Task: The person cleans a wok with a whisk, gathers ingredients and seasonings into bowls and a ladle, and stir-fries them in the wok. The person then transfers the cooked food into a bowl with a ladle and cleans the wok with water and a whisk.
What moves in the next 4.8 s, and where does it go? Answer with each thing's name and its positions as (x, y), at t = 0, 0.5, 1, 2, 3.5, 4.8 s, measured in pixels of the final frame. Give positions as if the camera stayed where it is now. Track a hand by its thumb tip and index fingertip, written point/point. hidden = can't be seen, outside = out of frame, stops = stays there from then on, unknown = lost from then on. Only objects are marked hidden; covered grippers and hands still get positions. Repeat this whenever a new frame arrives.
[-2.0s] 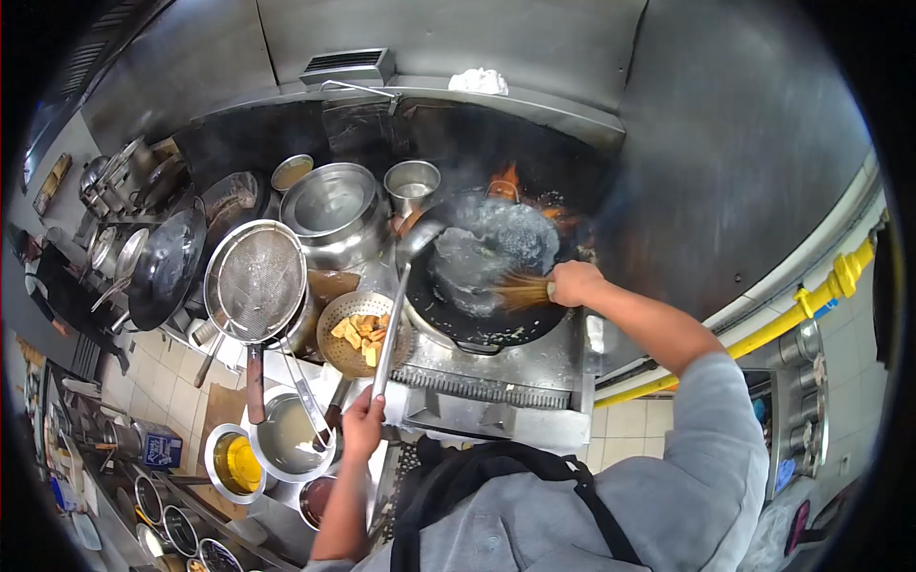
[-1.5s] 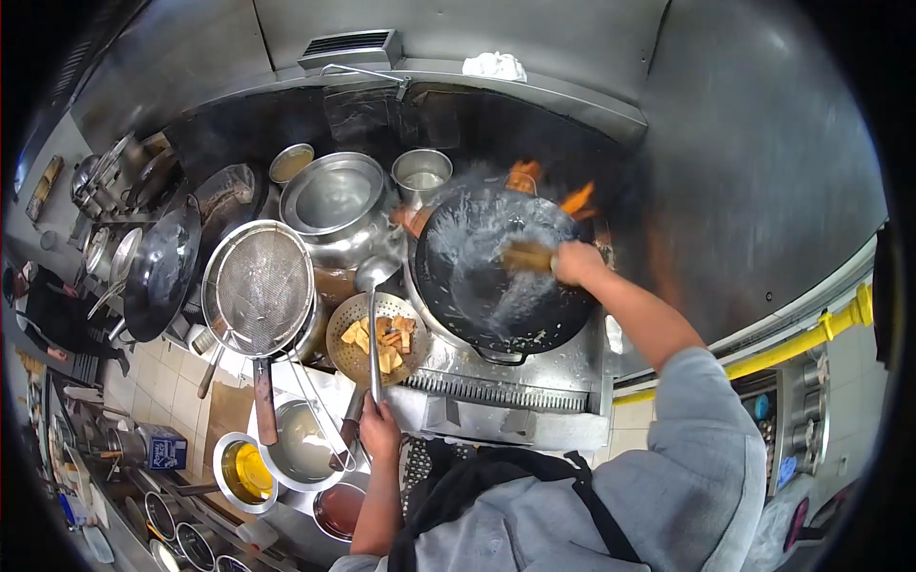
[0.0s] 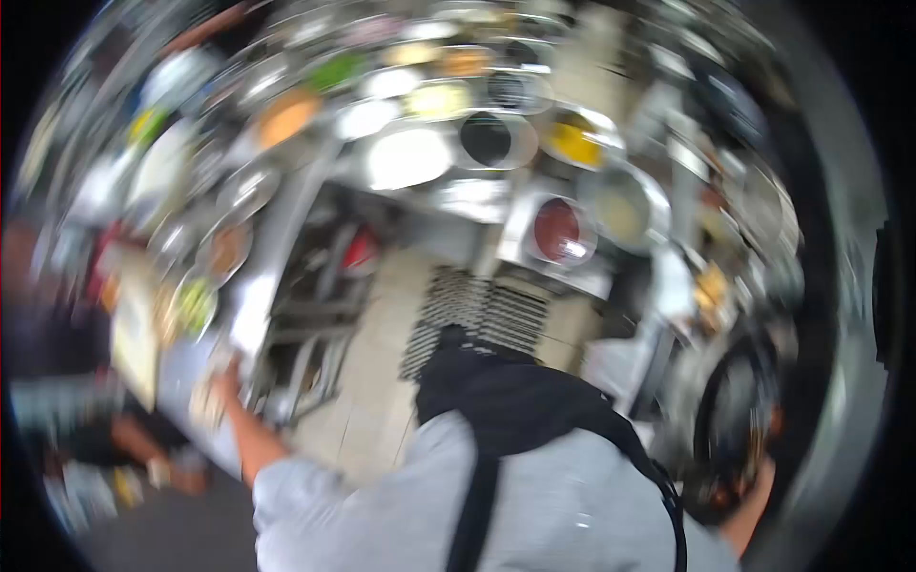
bamboo wok whisk: hidden (759, 419) (744, 430) (771, 485) (747, 399) (781, 461)
black wok: (737, 418) (737, 418) (737, 418) (759, 395) (759, 382) (743, 402)
white cloth: (216, 379) (483, 316) (714, 381) (743, 370) (745, 345) (731, 388)
left hand: (248, 360)/(238, 343) (464, 317)/(468, 275) (715, 369)/(710, 377) (741, 362)/(737, 360) (740, 334)/(740, 333) (732, 387)/(723, 389)
right hand: (755, 448)/(746, 447) (750, 433)/(751, 436) (737, 461)/(740, 449) (754, 501)/(757, 501) (714, 428)/(725, 425) (756, 455)/(754, 462)

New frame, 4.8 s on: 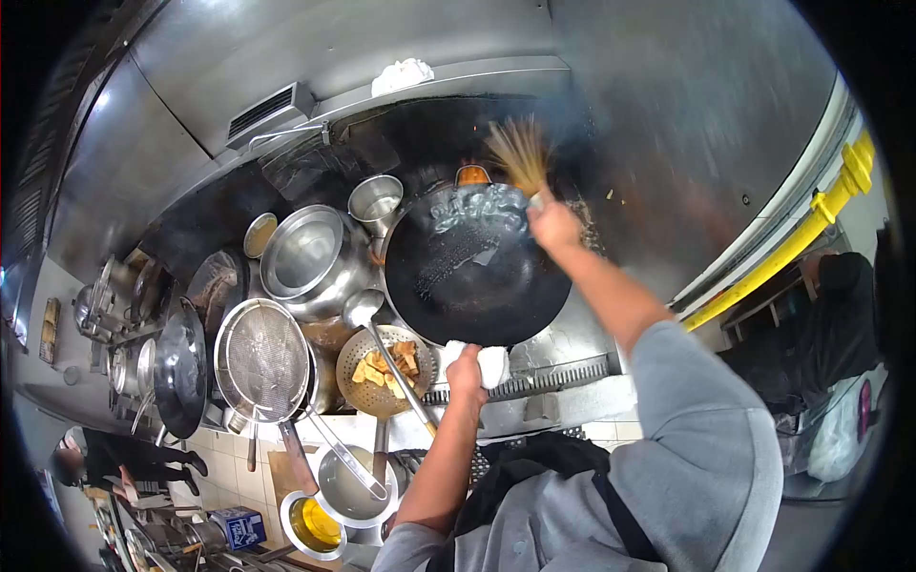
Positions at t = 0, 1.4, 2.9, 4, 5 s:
bamboo wok whisk: (524, 164) (602, 317) (593, 333) stops
long steel ladle: (394, 365) (394, 365) (394, 365) (394, 365) (410, 339)
white cloth: (479, 365) (479, 438) (519, 458) (491, 477) (438, 437)
left hand: (475, 341)/(481, 343) (453, 417)/(473, 407) (480, 470)/(449, 450) (451, 463)/(475, 437) (440, 438)/(425, 427)
right hand: (532, 216)/(540, 208) (603, 367)/(626, 336) (530, 406)/(528, 398) (498, 456)/(498, 427) (470, 411)/(472, 389)

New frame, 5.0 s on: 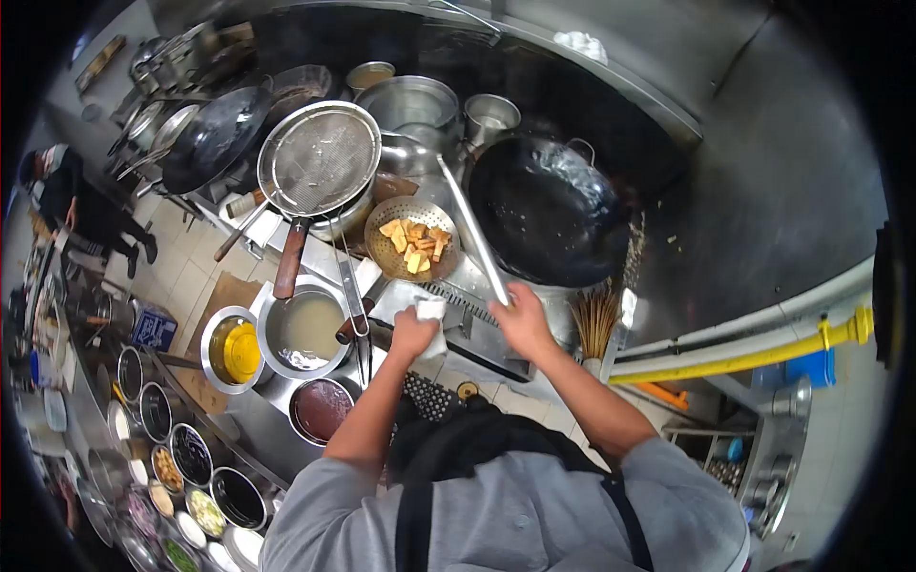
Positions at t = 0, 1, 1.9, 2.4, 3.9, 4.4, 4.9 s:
long steel ladle: (469, 222) (254, 377) (548, 271) (579, 230) hidden hidden hidden
small steel bowl with spices: hidden outside outside outside outside (200, 546) (190, 533)
left hand: (431, 323)/(419, 308) (340, 501)/(337, 488) (423, 469)/(413, 452) outside outside (220, 559)/(221, 553) (210, 548)/(212, 541)
right hand: (490, 305)/(500, 291) (289, 404)/(288, 395) (618, 371)/(589, 357) (593, 278)/(602, 284) (551, 296)/(559, 263) (156, 475)/(149, 469) (160, 466)/(158, 465)

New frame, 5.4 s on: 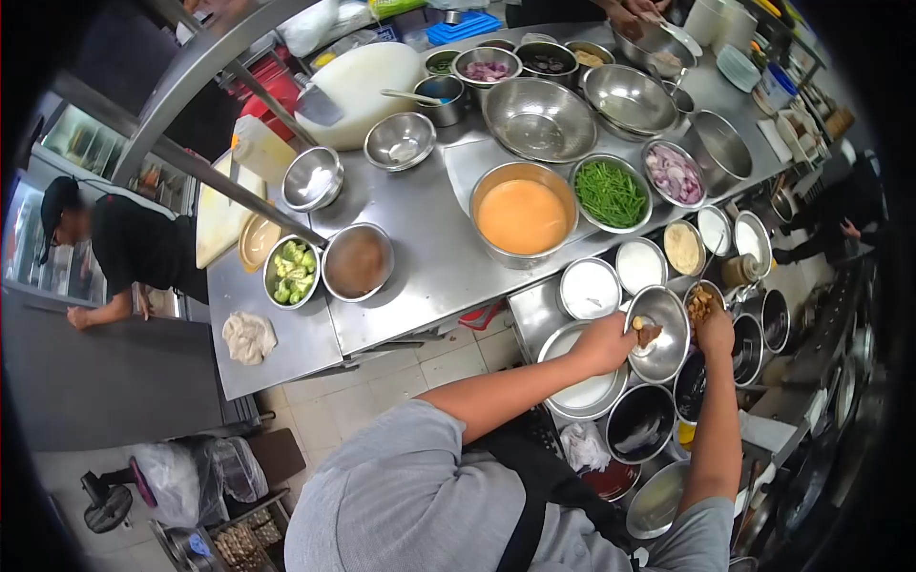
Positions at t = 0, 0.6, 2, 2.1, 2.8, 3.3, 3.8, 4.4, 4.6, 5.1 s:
long steel ladle: hidden hidden hidden outside outside (643, 564) (642, 555) outside outside outside
small steel bowl with spices: (655, 333) (655, 352) (679, 476) (664, 527) outside (589, 556) (596, 545) outside outside outside
left hand: (633, 332)/(626, 327) (608, 348)/(605, 350) (636, 433)/(638, 431) (637, 478)/(642, 475) (554, 548)/(557, 542) (564, 519)/(561, 518) (567, 509)/(564, 507) (609, 549)/(608, 544) outside outside
right hand: (704, 312)/(712, 300) (704, 330)/(702, 319) (696, 503)/(708, 493) outside outside (600, 560)/(608, 556) (606, 550)/(606, 544) outside outside outside

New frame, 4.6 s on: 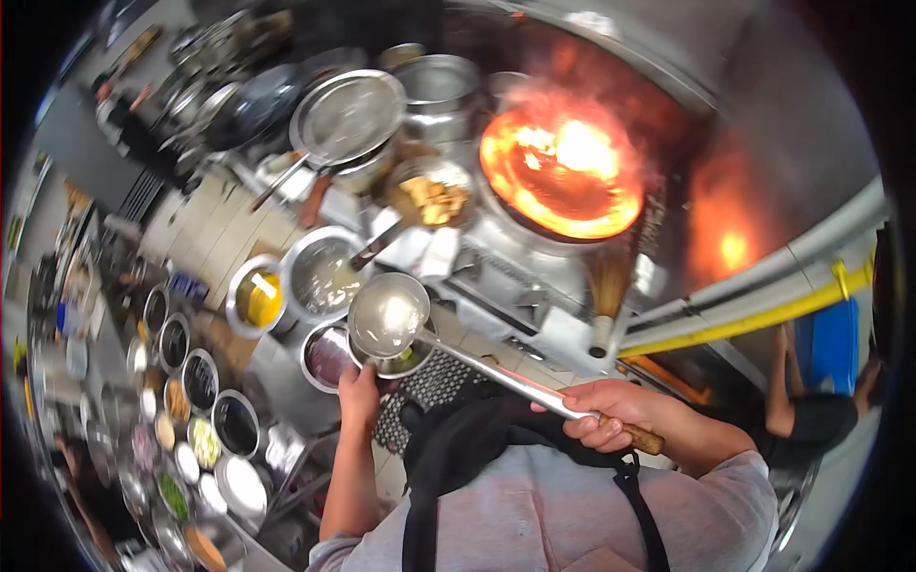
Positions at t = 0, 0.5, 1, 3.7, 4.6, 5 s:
long steel ladle: (484, 369) (660, 245) (708, 259) (606, 216) (603, 213) (597, 213)
small steel bowl with spices: (398, 350) (556, 199) (563, 195) hidden hidden hidden
left hand: (372, 362)/(379, 355) (534, 204)/(536, 206) (551, 181)/(548, 182) (180, 520)/(175, 519) (268, 465)/(264, 461) (371, 468)/(368, 464)
right hand: (570, 404)/(539, 407) (658, 348)/(653, 316) (681, 342)/(677, 319) (609, 248)/(607, 252) (589, 250)/(589, 253) (585, 245)/(586, 250)

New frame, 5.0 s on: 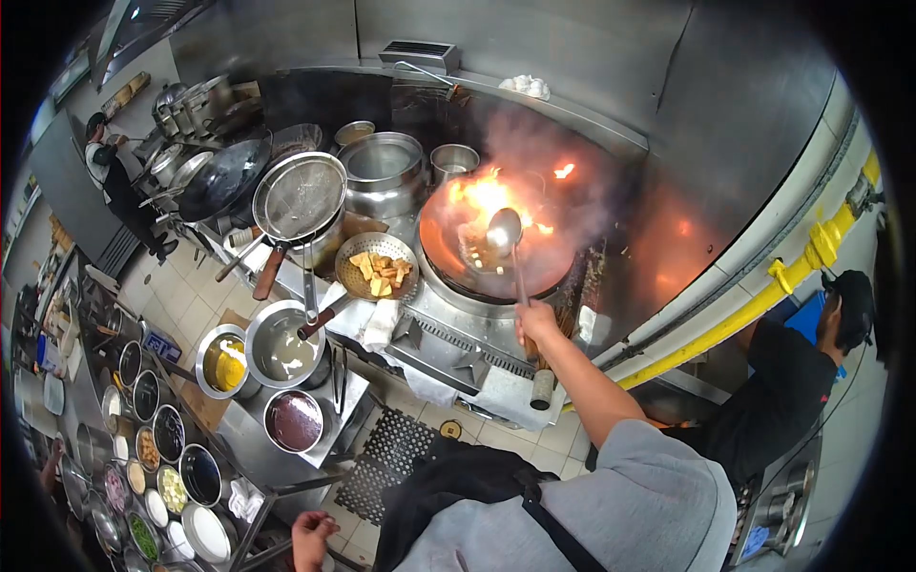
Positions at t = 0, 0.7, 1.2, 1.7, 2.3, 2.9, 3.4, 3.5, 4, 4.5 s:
long steel ladle: (517, 272) (523, 287) (529, 274) (537, 259) (320, 296) (125, 384) (117, 380) (112, 378) (329, 268) (469, 230)
left hand: (325, 518)/(322, 515) (343, 509)/(340, 506) (346, 499)/(341, 494) (337, 494)/(331, 485) (277, 512)/(276, 505) (207, 528)/(206, 519) (208, 534)/(208, 525) (212, 532)/(212, 522) (290, 512)/(290, 499) (292, 520)/(291, 509)
right hand: (515, 303)/(516, 308) (539, 323)/(537, 322) (544, 325)/(544, 315) (554, 309)/(555, 295) (379, 378)/(365, 356) (145, 401)/(147, 398) (134, 389)/(137, 390) (127, 378)/(128, 383) (393, 324)/(365, 314) (478, 301)/(483, 273)

